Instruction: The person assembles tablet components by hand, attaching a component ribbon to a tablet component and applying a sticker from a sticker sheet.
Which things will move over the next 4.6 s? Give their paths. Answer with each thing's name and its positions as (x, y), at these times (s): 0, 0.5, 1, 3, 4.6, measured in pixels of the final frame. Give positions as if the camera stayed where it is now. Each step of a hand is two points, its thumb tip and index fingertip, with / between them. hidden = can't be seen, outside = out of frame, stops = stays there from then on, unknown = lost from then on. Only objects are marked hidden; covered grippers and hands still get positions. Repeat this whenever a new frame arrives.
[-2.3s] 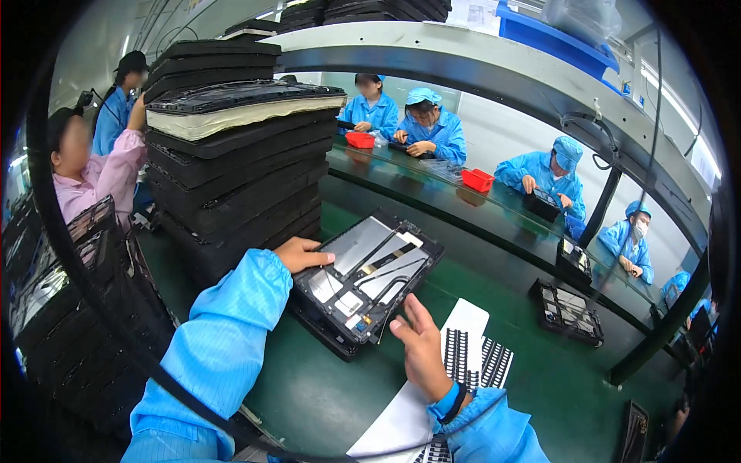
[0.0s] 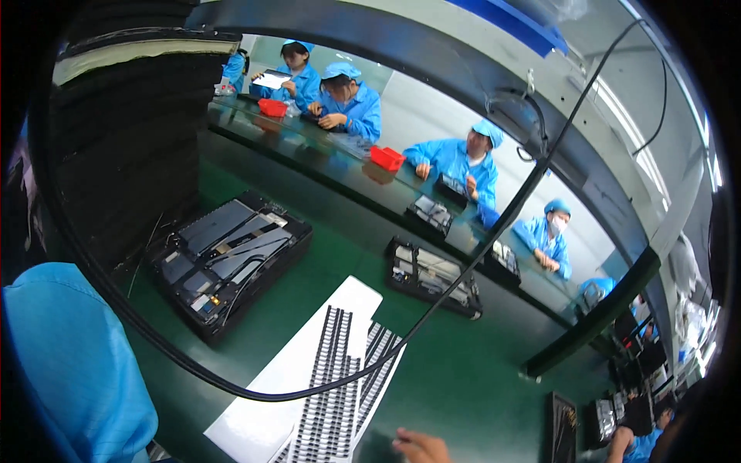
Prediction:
open tablet assembly in black tray: (434, 278) (434, 278) (434, 278) (456, 401) (449, 406)
right hand: outside/(397, 440) outside/(377, 447) outside/(374, 446) (516, 429)/(514, 423) outside

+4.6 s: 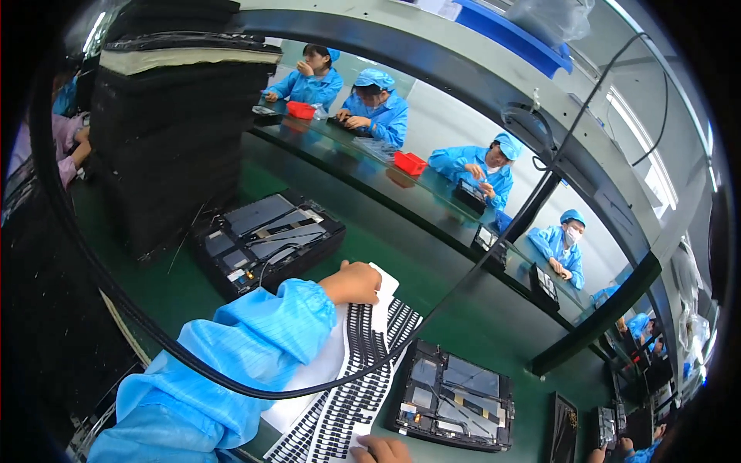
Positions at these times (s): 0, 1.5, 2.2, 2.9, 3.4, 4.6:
sheet of black stickers: (353, 376) (359, 390) (360, 373) stops
left hand: (373, 303)/(372, 293) (385, 364)/(395, 333) (364, 417)/(377, 408) (397, 453)/(414, 443) (409, 455)/(426, 447) (411, 452)/(423, 444)
right hand: outside/(358, 453) (411, 344)/(414, 343) (498, 437)/(496, 436) (455, 435)/(456, 427) (453, 444)/(453, 442) (455, 441)/(459, 432)

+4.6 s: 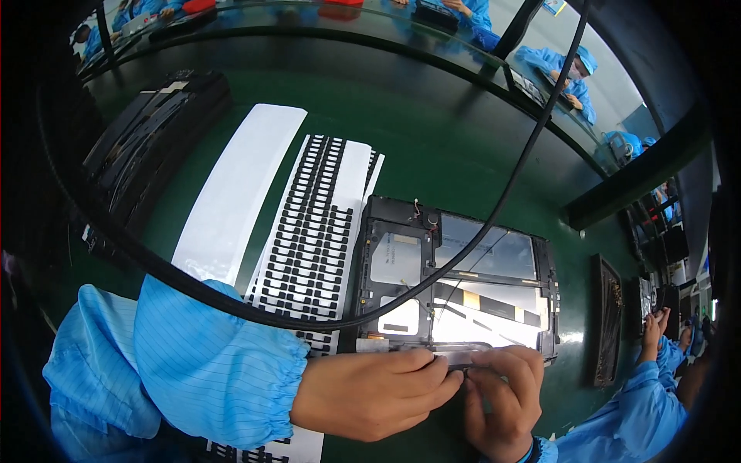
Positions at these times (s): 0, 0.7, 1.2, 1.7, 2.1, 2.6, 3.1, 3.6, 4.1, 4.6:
left hand: (408, 406)/(426, 388) (287, 392)/(309, 377) (282, 390)/(304, 374) outside/(369, 460) (459, 395)/(482, 379) (457, 395)/(482, 378) (456, 398)/(479, 382) (472, 401)/(499, 378) (473, 399)/(499, 378) (473, 392)/(494, 374)
right hand: (475, 382)/(479, 371) (343, 437)/(343, 436) (295, 420)/(302, 427) (493, 430)/(496, 432) (534, 371)/(532, 371) (526, 371)/(526, 369) (525, 372)/(526, 371) (531, 380)/(536, 373) (519, 379)/(530, 371) (521, 369)/(528, 362)

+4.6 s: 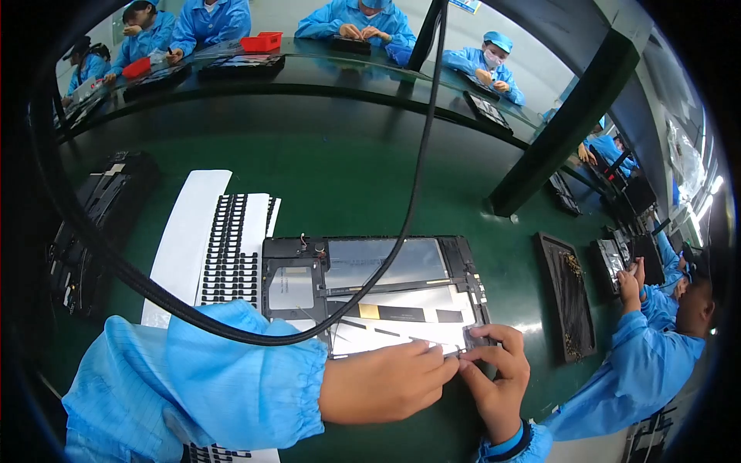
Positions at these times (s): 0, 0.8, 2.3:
open tablet assembly in black tray: (375, 299) (383, 286) (123, 209)
left hand: (411, 396)/(431, 375) (371, 266)/(341, 240) (82, 204)/(81, 202)
right hand: (462, 366)/(467, 357) (352, 413)/(385, 377) (104, 274)/(134, 217)

